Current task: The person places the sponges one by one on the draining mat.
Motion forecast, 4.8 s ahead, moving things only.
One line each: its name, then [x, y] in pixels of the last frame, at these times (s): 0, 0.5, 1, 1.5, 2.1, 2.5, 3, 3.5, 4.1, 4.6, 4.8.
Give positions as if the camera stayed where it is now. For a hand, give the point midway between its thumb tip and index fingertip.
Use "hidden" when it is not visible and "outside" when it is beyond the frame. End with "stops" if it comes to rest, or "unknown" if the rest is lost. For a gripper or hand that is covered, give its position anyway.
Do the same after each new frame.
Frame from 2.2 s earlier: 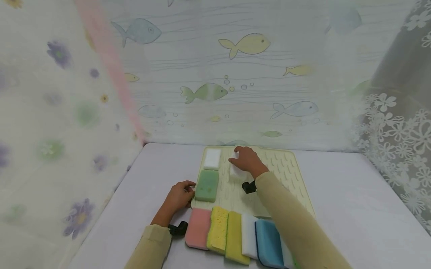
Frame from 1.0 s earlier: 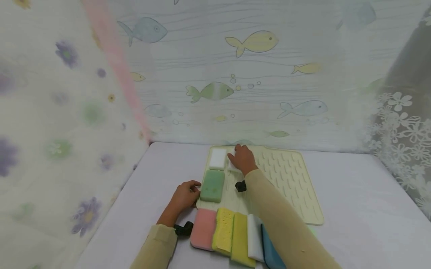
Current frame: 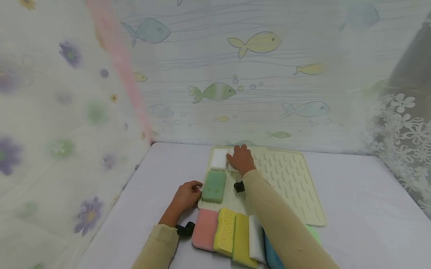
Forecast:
light green sponge: [313, 234] [313, 234] [313, 234] [313, 234] [313, 234] [313, 234] [313, 234] [313, 234] [313, 234] [310, 247] [310, 247]
right hand: [230, 152] [230, 150] [233, 154] [237, 158] [251, 169] [264, 181] [276, 199] [289, 214] [301, 235] [301, 244] [301, 247]

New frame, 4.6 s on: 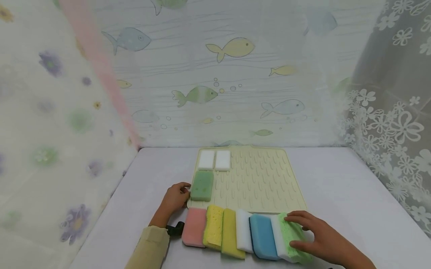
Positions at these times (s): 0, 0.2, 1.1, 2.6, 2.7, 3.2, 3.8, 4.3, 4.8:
light green sponge: [294, 236] [293, 235] [295, 229] [259, 196] [255, 194] [240, 188] [229, 184] [224, 183] [222, 183]
right hand: [283, 231] [284, 234] [286, 235] [250, 202] [247, 200] [234, 193] [222, 187] [216, 187] [213, 188]

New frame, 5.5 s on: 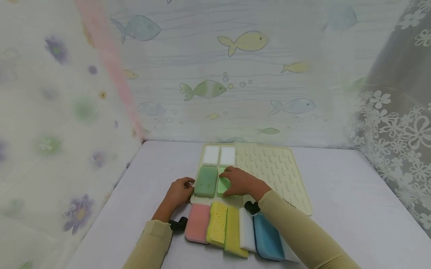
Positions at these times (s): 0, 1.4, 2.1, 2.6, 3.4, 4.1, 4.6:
white sponge: [288, 252] [288, 252] [288, 252] [288, 252] [288, 252] [298, 240] [300, 237]
right hand: [219, 186] [238, 190] [253, 201] [269, 212] [280, 234] [281, 241] [285, 242]

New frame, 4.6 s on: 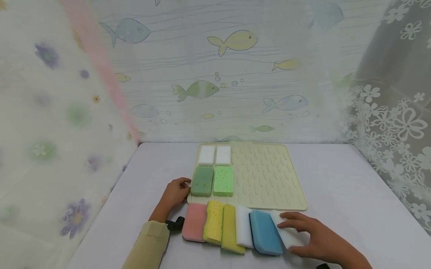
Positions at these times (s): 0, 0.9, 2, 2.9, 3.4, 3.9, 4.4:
white sponge: [288, 230] [280, 211] [255, 177] [243, 164] [240, 158] stops
right hand: [279, 237] [271, 216] [247, 182] [235, 165] [233, 159] stops

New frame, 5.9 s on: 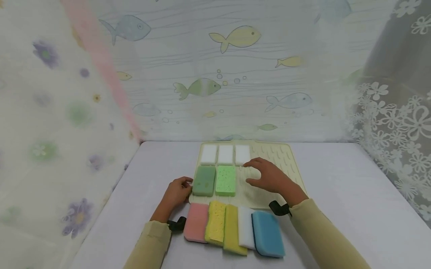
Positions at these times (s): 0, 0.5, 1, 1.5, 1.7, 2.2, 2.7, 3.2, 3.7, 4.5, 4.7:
blue sponge: [268, 234] [268, 234] [268, 234] [268, 234] [268, 234] [269, 233] [271, 231] [273, 221] [268, 208] [256, 191] [254, 188]
right hand: [243, 174] [251, 189] [258, 208] [259, 227] [259, 232] [258, 239] [261, 240] [263, 228] [258, 214] [248, 196] [246, 192]

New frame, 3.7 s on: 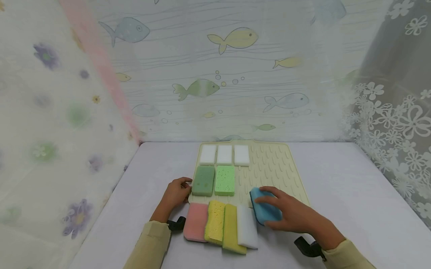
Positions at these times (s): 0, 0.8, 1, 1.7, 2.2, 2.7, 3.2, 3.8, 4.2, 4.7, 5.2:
blue sponge: [266, 207] [254, 190] [253, 187] [248, 181] stops
right hand: [257, 213] [247, 195] [244, 191] [238, 185] [237, 184] [237, 185] [239, 187] [240, 192] [241, 198] [241, 210] [239, 224]

